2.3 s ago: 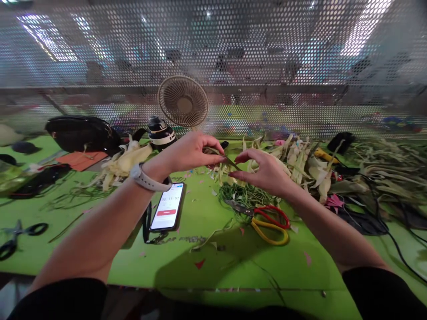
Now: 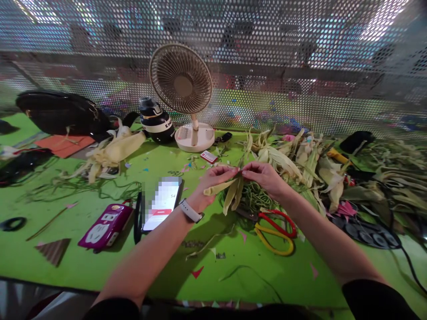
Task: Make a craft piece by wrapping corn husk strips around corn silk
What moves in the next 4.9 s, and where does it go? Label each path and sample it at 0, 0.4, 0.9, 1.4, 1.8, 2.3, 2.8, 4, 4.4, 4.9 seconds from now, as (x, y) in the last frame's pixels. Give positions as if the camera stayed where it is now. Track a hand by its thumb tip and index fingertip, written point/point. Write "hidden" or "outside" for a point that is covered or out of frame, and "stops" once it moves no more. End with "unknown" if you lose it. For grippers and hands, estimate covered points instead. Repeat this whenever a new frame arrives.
bunch of pale green corn husk strips: (236, 182) (236, 180) (237, 180) (243, 183) (243, 184) (248, 177) (248, 177) (250, 176) (252, 173) (248, 171)
left hand: (239, 171)/(237, 172) (237, 171)/(234, 170) (241, 174)/(236, 172) (244, 181)/(238, 171) (249, 186)/(237, 172) (248, 187)/(244, 181) (245, 183)/(244, 173) (247, 187)/(246, 183) (245, 186)/(246, 183) (235, 184)/(240, 180)
right hand: (240, 174)/(242, 174) (242, 173)/(243, 167) (244, 167)/(244, 168) (248, 162)/(252, 167) (247, 162)/(249, 168) (253, 157)/(256, 164) (258, 154)/(261, 160) (261, 151)/(263, 156) (269, 145)/(273, 153) (263, 159)/(263, 152)

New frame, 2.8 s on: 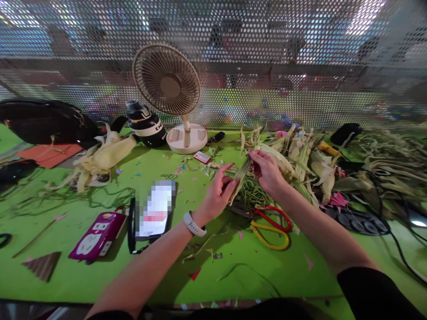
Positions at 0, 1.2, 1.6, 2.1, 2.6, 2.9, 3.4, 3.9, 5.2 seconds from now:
bunch of pale green corn husk strips: (241, 176) (243, 174) (244, 172) (240, 170) (225, 165) (222, 159) (233, 162) (235, 161) (234, 171)
left hand: (238, 182)/(236, 172) (240, 186)/(240, 182) (238, 185)/(240, 181) (228, 183)/(233, 179) (216, 162)/(210, 152) (225, 168)/(219, 162) (240, 181)/(239, 177) (235, 177)/(237, 181) (241, 188)/(242, 186)
right hand: (249, 152)/(253, 158) (252, 149)/(254, 154) (260, 143)/(264, 150) (254, 157)/(253, 150) (240, 176)/(239, 179) (236, 172)/(236, 175) (234, 169)/(233, 170) (239, 164)/(238, 166) (236, 169)/(240, 172)

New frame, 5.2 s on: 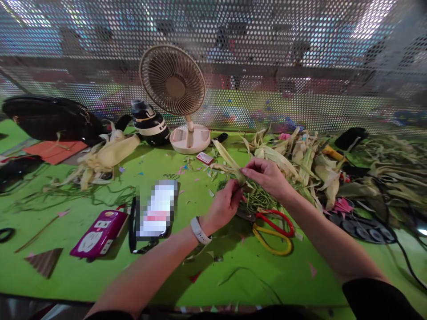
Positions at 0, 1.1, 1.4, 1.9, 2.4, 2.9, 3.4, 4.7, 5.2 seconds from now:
bunch of pale green corn husk strips: (237, 172) (242, 175) (242, 174) (226, 193) (227, 177) (225, 172) (225, 172) (226, 182) (222, 182)
right hand: (240, 171)/(244, 174) (243, 170)/(240, 168) (243, 168)/(239, 167) (228, 197)/(220, 194) (237, 188)/(232, 180) (232, 183)/(232, 180) (237, 172)/(239, 176) (228, 188)/(226, 180) (223, 208)/(217, 205)

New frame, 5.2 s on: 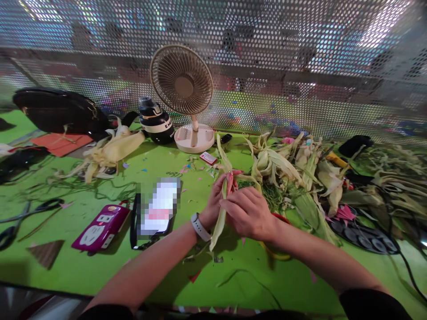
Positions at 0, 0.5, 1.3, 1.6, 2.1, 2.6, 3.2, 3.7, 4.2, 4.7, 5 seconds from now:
bunch of pale green corn husk strips: (226, 182) (228, 174) (234, 172) (239, 172) (236, 179) (232, 177) (235, 180) (232, 181) (231, 175) stops
left hand: (233, 176)/(238, 172) (226, 172)/(235, 170) (226, 174)/(234, 172) (233, 180)/(238, 181) (231, 176)/(239, 178) (228, 175)/(238, 175) (232, 179)/(237, 188) (236, 179)/(238, 182) (231, 174)/(240, 174) (232, 175)/(241, 173) (233, 176)/(236, 169)
right hand: (227, 209)/(221, 206) (238, 185)/(231, 184) (238, 176)/(237, 177) (238, 176)/(241, 184) (236, 190)/(231, 190) (242, 182)/(244, 191) (245, 184)/(240, 178) (233, 192)/(229, 196) (240, 177)/(242, 182) (238, 182)/(236, 183) (244, 177)/(243, 177)

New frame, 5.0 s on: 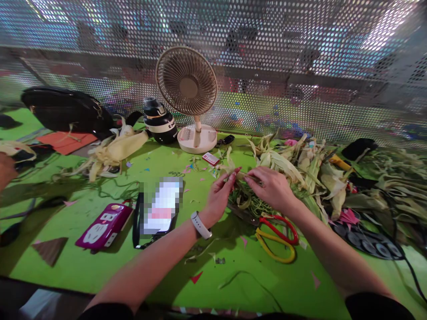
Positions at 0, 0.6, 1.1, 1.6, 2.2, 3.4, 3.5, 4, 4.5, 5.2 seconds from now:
bunch of pale green corn husk strips: (236, 176) (243, 185) (244, 183) (242, 175) (247, 177) (250, 177) (250, 176) (258, 183) (257, 189) (250, 176)
left hand: (236, 177)/(238, 170) (239, 178)/(241, 174) (242, 181)/(244, 182) (244, 184)/(249, 184) (248, 188)/(255, 186) (250, 190)/(252, 187) (250, 190)/(252, 186) (253, 195)/(257, 196) (253, 195)/(255, 197) (241, 179)/(244, 179)
right hand: (247, 179)/(246, 178) (244, 184)/(238, 177) (247, 181)/(240, 178) (246, 170)/(252, 180) (249, 166)/(255, 169) (264, 155)/(259, 165) (258, 161)/(255, 168) (254, 177)/(251, 179) (258, 176)/(250, 177) (253, 183)/(259, 187)

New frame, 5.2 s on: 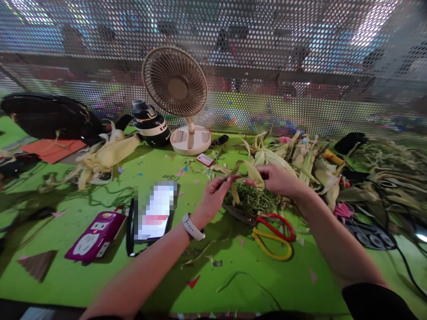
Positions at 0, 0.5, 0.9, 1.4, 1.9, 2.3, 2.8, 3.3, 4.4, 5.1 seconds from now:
bunch of pale green corn husk strips: (244, 176) (240, 185) (236, 193) (258, 197) (249, 194) (239, 183) (239, 184) (242, 186) (245, 180) (235, 180)
left hand: (235, 180)/(238, 179) (235, 179)/(237, 179) (234, 177)/(237, 180) (259, 213)/(260, 222) (261, 212)/(255, 223) (237, 185)/(239, 193) (243, 194)/(246, 200) (243, 193)/(247, 199) (243, 190)/(244, 192) (234, 187)/(236, 183)
right hand: (247, 183)/(253, 186) (259, 198)/(267, 200) (252, 221)/(257, 225) (256, 163)/(254, 166) (245, 168)/(244, 166) (254, 185)/(239, 164) (257, 191)/(238, 173) (263, 179)/(259, 179) (276, 169)/(264, 172) (245, 182)/(237, 180)

